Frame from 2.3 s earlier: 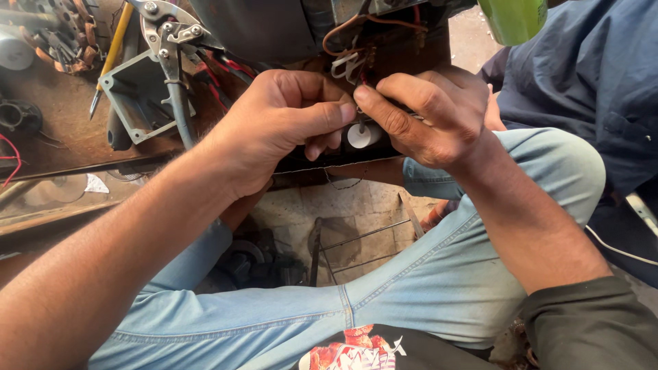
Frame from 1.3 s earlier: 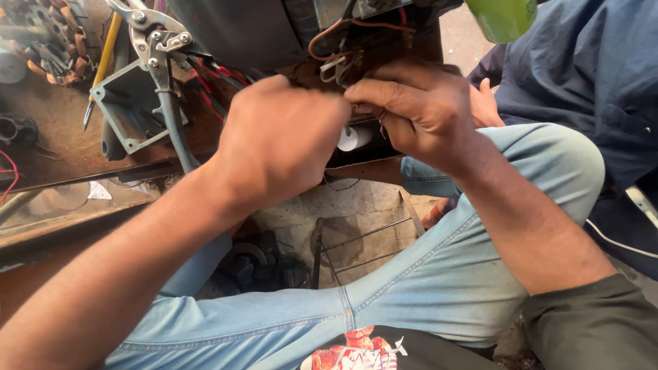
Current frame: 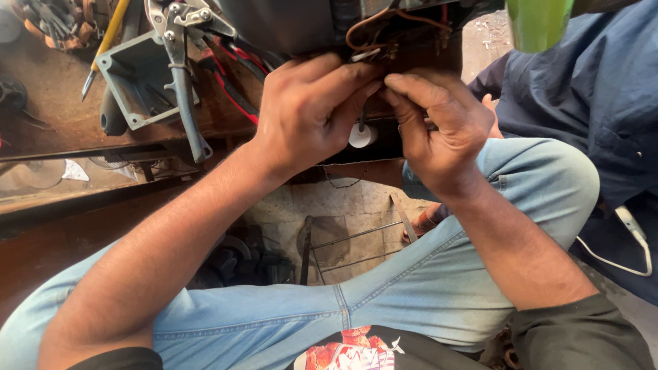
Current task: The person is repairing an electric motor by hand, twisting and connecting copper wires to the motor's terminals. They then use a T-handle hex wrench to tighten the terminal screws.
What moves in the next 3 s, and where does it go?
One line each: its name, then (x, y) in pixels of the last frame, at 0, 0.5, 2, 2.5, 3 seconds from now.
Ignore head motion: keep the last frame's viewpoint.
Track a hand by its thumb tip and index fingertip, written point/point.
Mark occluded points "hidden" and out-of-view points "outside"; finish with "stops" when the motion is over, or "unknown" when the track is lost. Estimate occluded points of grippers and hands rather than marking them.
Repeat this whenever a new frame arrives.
black cable with copper wire ends: (370, 98) (388, 88) (385, 112) (387, 113) hidden
right hand: (387, 89)/(394, 79) (406, 82)/(415, 71) (396, 77)/(399, 84) (401, 81)/(405, 88) (403, 79)/(418, 91)

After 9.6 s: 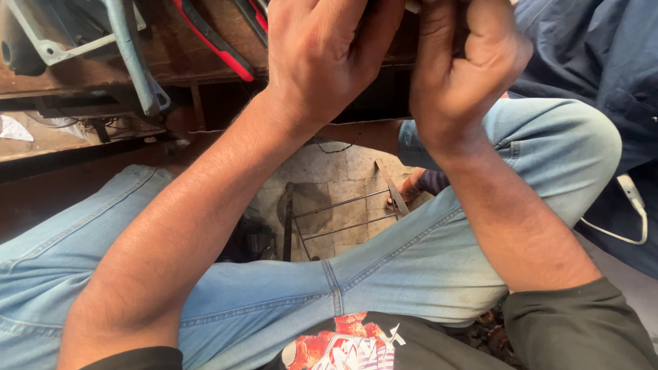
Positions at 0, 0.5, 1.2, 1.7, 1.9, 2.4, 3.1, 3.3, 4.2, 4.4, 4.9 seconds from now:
left hand: outside outside outside (406, 34)/(388, 14) (401, 42)/(384, 22) (402, 28)/(387, 9) outside outside outside outside outside
right hand: outside/(441, 3) outside outside outside outside outside outside outside outside outside outside

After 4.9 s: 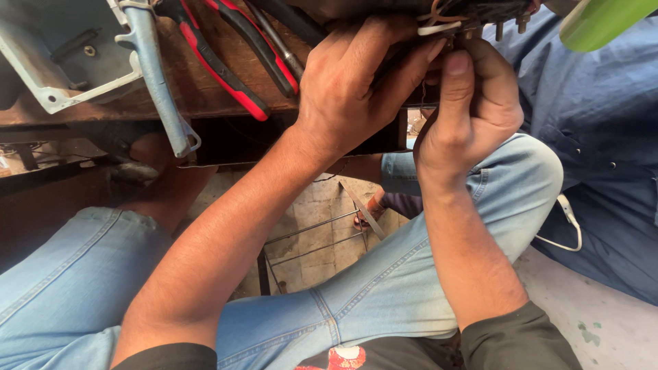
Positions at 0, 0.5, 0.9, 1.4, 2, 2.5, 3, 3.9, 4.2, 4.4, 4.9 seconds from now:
left hand: (436, 51)/(414, 30) (436, 51)/(413, 31) (456, 43)/(438, 11) (432, 21)/outside (422, 31)/(407, 4) (413, 44)/(396, 29) (410, 43)/(394, 27) (408, 49)/(401, 25) (408, 48)/(401, 23) (408, 46)/(400, 25) (401, 41)/(398, 23)
right hand: (462, 58)/(456, 45) (461, 53)/(455, 45) (413, 108)/(432, 88) (132, 14)/(112, 22) (10, 48)/outside (443, 70)/(459, 71) (421, 52)/(436, 49) (428, 45)/(444, 39) (428, 46)/(446, 43) (427, 39)/(444, 43) (425, 47)/(439, 47)

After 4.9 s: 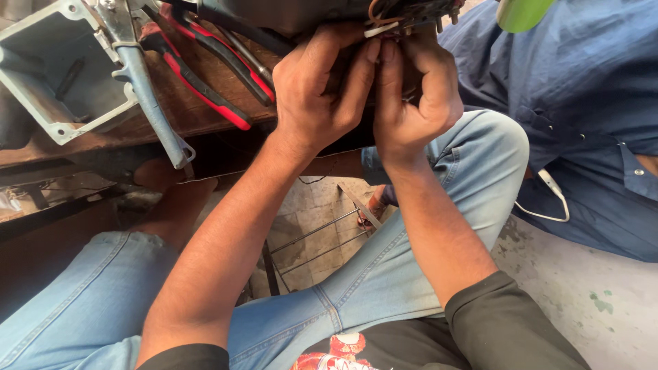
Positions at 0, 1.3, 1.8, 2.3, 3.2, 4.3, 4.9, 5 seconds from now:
black cable with copper wire ends: hidden (370, 74) (370, 74) (376, 63) (375, 67) (385, 51) stops
left hand: (370, 43)/(364, 29) (303, 43)/(293, 74) (230, 39)/(226, 77) (347, 89)/(342, 64) (382, 65)/(361, 41) (369, 46)/(367, 25) (373, 58)/(373, 30) (373, 57)/(373, 28)
right hand: (393, 46)/(405, 44) (326, 108)/(329, 86) (317, 119)/(324, 84) (399, 48)/(396, 40) (434, 44)/(441, 41) (399, 45)/(414, 36) (402, 45)/(414, 42) (404, 44)/(415, 44)

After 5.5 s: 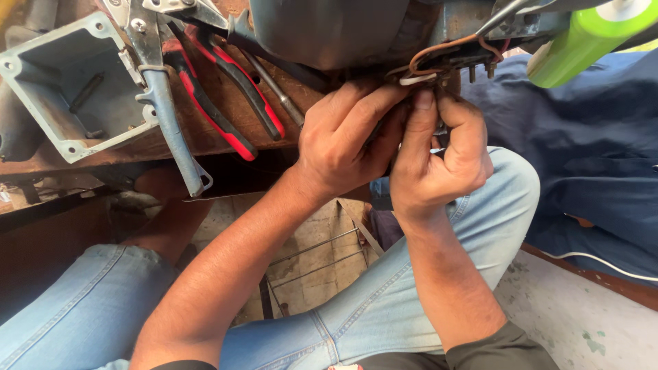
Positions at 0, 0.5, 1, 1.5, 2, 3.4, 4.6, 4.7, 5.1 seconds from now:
black cable with copper wire ends: (408, 99) (409, 94) (409, 90) (410, 90) (414, 92) (411, 115) hidden hidden hidden
right hand: (427, 91)/(434, 96) (425, 90)/(432, 97) (443, 81)/(429, 91) (451, 79)/(440, 94) (462, 73)/(449, 80) (435, 97)/(423, 111) (425, 101)/(423, 100) (426, 101)/(427, 99) (421, 97)/(414, 104)

